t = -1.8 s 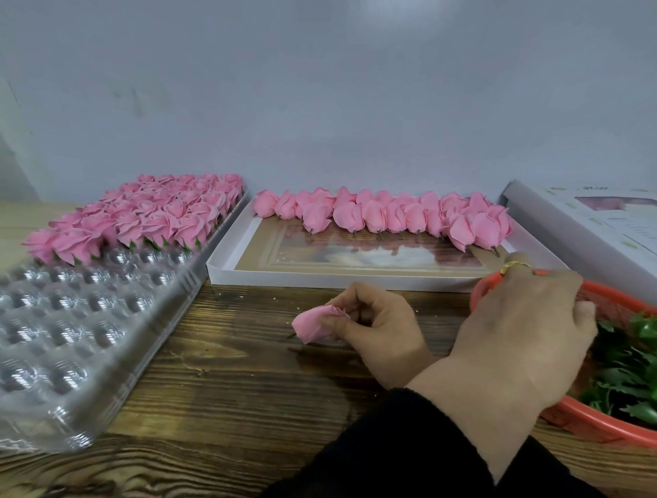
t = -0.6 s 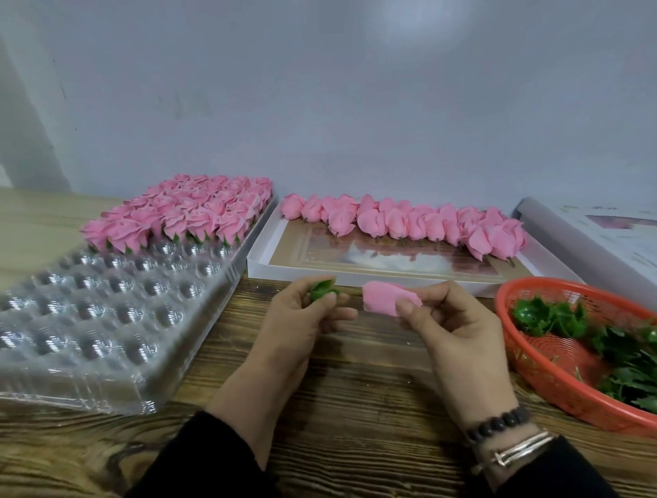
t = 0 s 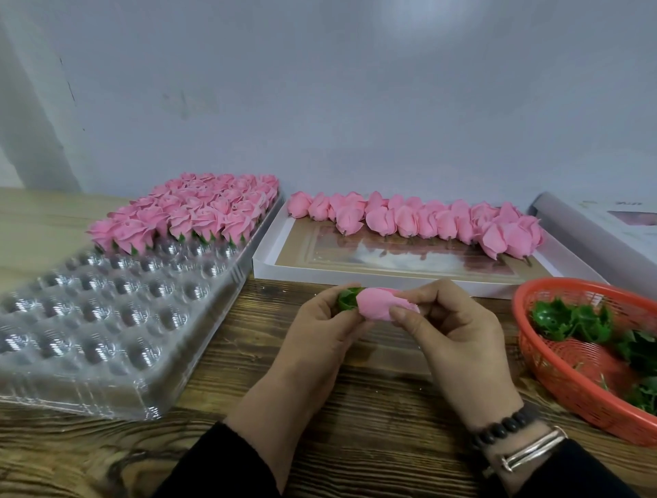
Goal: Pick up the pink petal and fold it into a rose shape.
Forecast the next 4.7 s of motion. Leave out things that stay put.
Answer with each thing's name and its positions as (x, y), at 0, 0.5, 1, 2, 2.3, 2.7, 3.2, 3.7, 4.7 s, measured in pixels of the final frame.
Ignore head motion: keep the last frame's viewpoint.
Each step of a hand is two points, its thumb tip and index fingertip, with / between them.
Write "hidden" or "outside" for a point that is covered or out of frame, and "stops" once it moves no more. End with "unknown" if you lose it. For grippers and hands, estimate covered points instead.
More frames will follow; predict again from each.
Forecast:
pink foam rose: (382, 304) (376, 308) (373, 311) (333, 296) (340, 290) (335, 291) (337, 290) (360, 309) (369, 324)
green plastic calyx: (348, 299) (359, 307) (352, 314) (363, 320) (374, 308) (365, 314) (366, 318) hidden hidden
left hand: (372, 314)/(377, 292) (395, 337)/(399, 304) (382, 328)/(371, 307) (365, 272)/(387, 276) (378, 278)/(391, 287) (374, 276)/(385, 287) (403, 289)/(392, 294) (377, 318)/(390, 321) (384, 330)/(388, 320)
right hand: (386, 310)/(393, 306) (382, 311)/(376, 308) (373, 316)/(374, 309) (342, 330)/(359, 306) (348, 317)/(358, 306) (340, 330)/(353, 304) (344, 330)/(358, 322) (347, 334)/(346, 284) (356, 325)/(352, 324)

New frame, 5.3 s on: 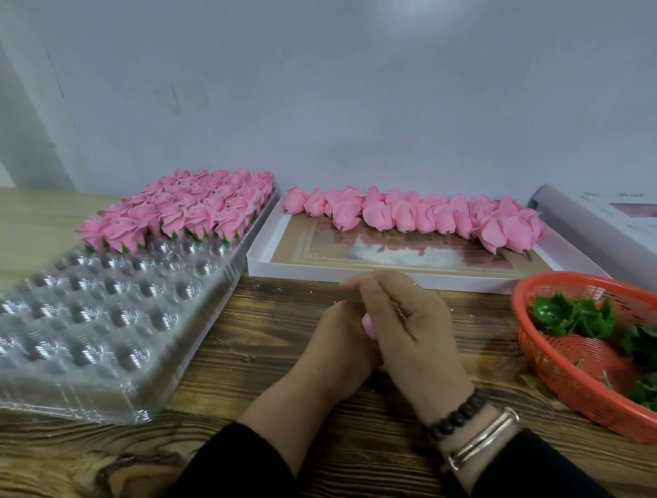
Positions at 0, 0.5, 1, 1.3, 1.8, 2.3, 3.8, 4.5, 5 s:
pink foam rose: (369, 325) (386, 316) (372, 306) (376, 328) (382, 312) (369, 314) (358, 298) stops
left hand: (393, 319)/(402, 317) (400, 328)/(414, 333) (402, 322)/(404, 324) (410, 322)/(425, 320) (405, 320)/(411, 333) (403, 314)/(414, 316) (400, 308)/(406, 302) (396, 310)/(400, 288) (398, 315)/(407, 292)
right hand: (363, 278)/(337, 283) (343, 313)/(336, 307) (354, 320)/(344, 267) (373, 288)/(341, 289) (344, 322)/(334, 277) (379, 288)/(349, 279) (374, 294)/(364, 270) (384, 303)/(368, 288) (377, 295)/(359, 286)

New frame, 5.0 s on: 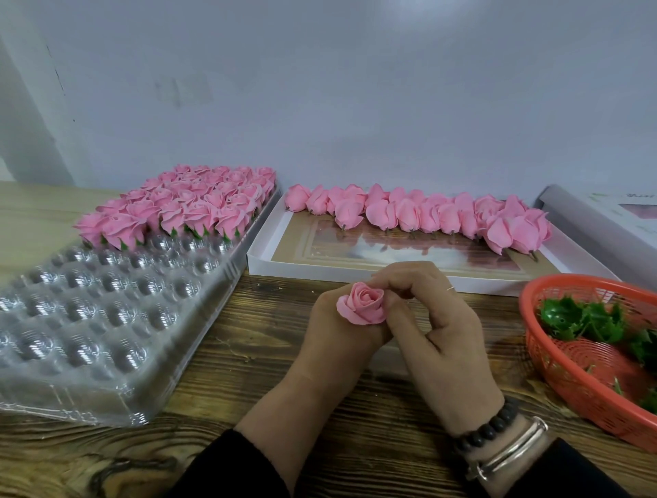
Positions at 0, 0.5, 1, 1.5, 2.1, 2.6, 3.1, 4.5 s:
pink foam rose: (362, 304) (374, 313) (355, 296) (403, 318) (389, 327) (383, 338) (390, 329) (386, 324)
left hand: (403, 316)/(412, 293) (417, 332)/(421, 323) (409, 306)/(395, 305) (405, 313)/(427, 317) (418, 342)/(432, 344) (408, 314)/(427, 326) (415, 333)/(429, 325) (409, 337)/(422, 330)
right hand: (382, 297)/(363, 287) (393, 301)/(352, 300) (397, 292)/(358, 260) (367, 284)/(343, 287) (343, 332)/(328, 276) (385, 288)/(349, 287) (353, 323)/(330, 289) (333, 350)/(345, 244)

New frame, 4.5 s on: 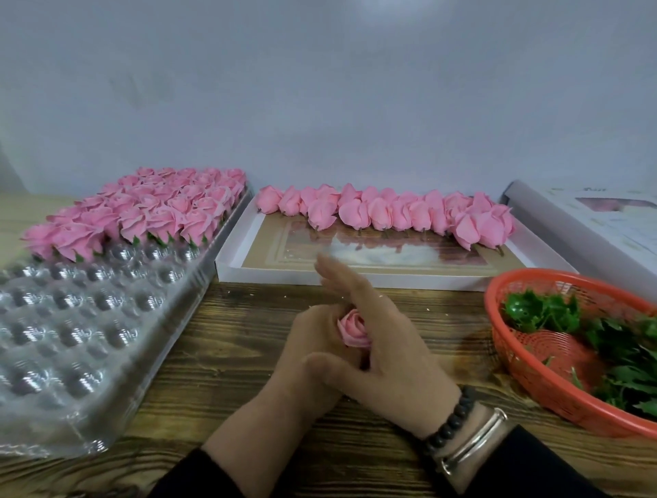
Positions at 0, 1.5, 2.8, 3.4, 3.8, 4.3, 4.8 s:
pink foam rose: (354, 329) (353, 308) (354, 327) (365, 318) (361, 326) (358, 315) (354, 319)
left hand: (380, 339)/(391, 332) (379, 311)/(384, 317) (383, 312)/(396, 322) (390, 327)/(395, 335) (392, 314)/(403, 327) (382, 311)/(392, 321) (398, 326)/(391, 333)
right hand: (299, 360)/(309, 251) (334, 322)/(332, 259) (349, 295)/(319, 272) (329, 336)/(315, 281) (354, 290)/(321, 277) (321, 335)/(312, 268) (356, 300)/(338, 259)

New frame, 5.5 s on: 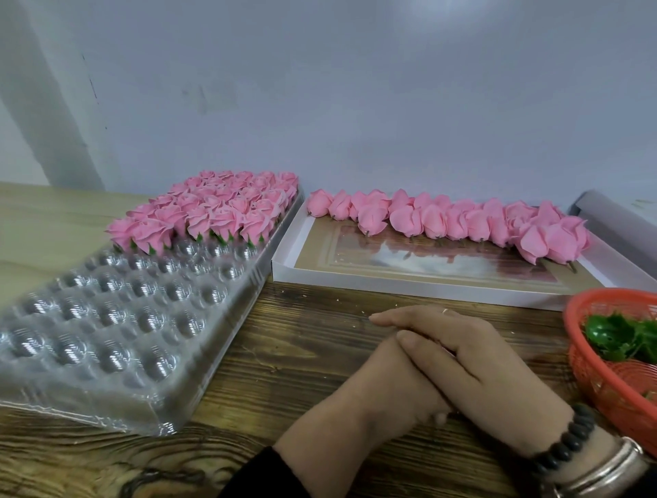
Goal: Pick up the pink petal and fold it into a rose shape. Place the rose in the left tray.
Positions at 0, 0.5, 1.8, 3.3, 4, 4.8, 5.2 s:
pink foam rose: (376, 306) (345, 290) (397, 295) (188, 230) (190, 235) (182, 237) (182, 237)
green plastic calyx: hidden (384, 314) (429, 327) hidden (190, 254) stops
pink foam rose: (373, 219) (373, 219) (373, 219) (373, 219) (373, 219) (373, 219) (372, 205)
left hand: (451, 381)/(465, 391) (408, 273)/(411, 277) (428, 313)/(420, 309) (184, 239)/(181, 225) (193, 239)/(185, 211) (387, 216)/(373, 206) (382, 201)/(357, 206)
right hand: (399, 336)/(362, 320) (397, 320)/(409, 300) (406, 341)/(417, 306) (390, 331)/(389, 338) (386, 332)/(387, 338) (398, 331)/(388, 323) (394, 336)/(394, 340)

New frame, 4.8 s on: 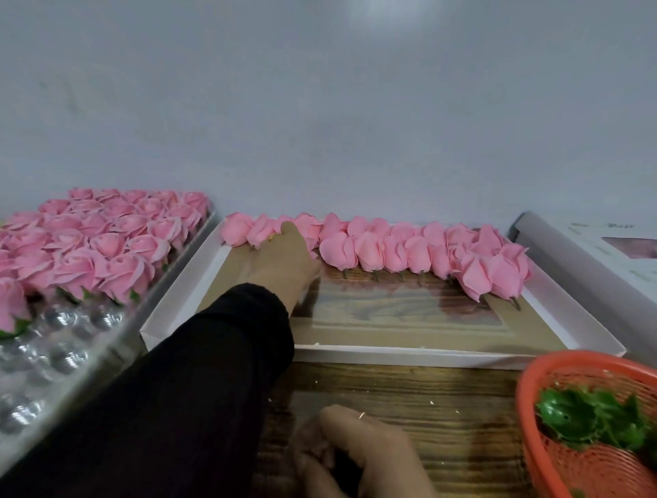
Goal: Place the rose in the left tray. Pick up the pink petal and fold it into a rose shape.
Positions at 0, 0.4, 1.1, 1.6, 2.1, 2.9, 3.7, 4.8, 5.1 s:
pink foam rose: (306, 240) (295, 237) (338, 423) (369, 437) (336, 455) (255, 416) (252, 459) (315, 438) (310, 469)
left hand: (318, 246)/(304, 231) (306, 233)/(279, 236) (378, 465)/(312, 428) (393, 478)/(356, 423) (375, 482)/(384, 441) (332, 443)/(332, 440) (327, 444)/(294, 450) (362, 479)/(337, 440) (357, 480)/(360, 446)
right hand: (300, 472)/(290, 446) (301, 464)/(295, 484) (302, 478)/(272, 399) (337, 403)/(306, 399) (265, 487)/(242, 407) (270, 477)/(285, 425) outside (309, 450)/(314, 454) (276, 497)/outside

